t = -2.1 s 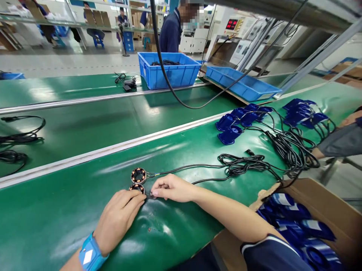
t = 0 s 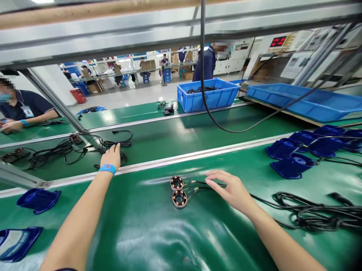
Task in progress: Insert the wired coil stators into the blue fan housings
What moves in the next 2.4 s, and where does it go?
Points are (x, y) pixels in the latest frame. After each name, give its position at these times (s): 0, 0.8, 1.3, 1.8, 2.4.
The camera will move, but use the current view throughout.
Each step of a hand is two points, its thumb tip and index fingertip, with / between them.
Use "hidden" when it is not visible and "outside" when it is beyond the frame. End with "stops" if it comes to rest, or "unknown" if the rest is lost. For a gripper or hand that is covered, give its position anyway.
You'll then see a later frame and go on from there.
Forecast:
bundle of black power cords: (113, 147) (107, 114) (93, 91) (232, 118) (226, 172)
left hand: (124, 156)/(123, 145) (110, 116)/(109, 109) (90, 94)/(90, 83) (193, 123)/(222, 75) (152, 143)/(150, 139)
right hand: (209, 180)/(206, 181) (206, 182)/(205, 185) (207, 185)/(205, 185) (214, 180)/(189, 165) (275, 182)/(257, 167)

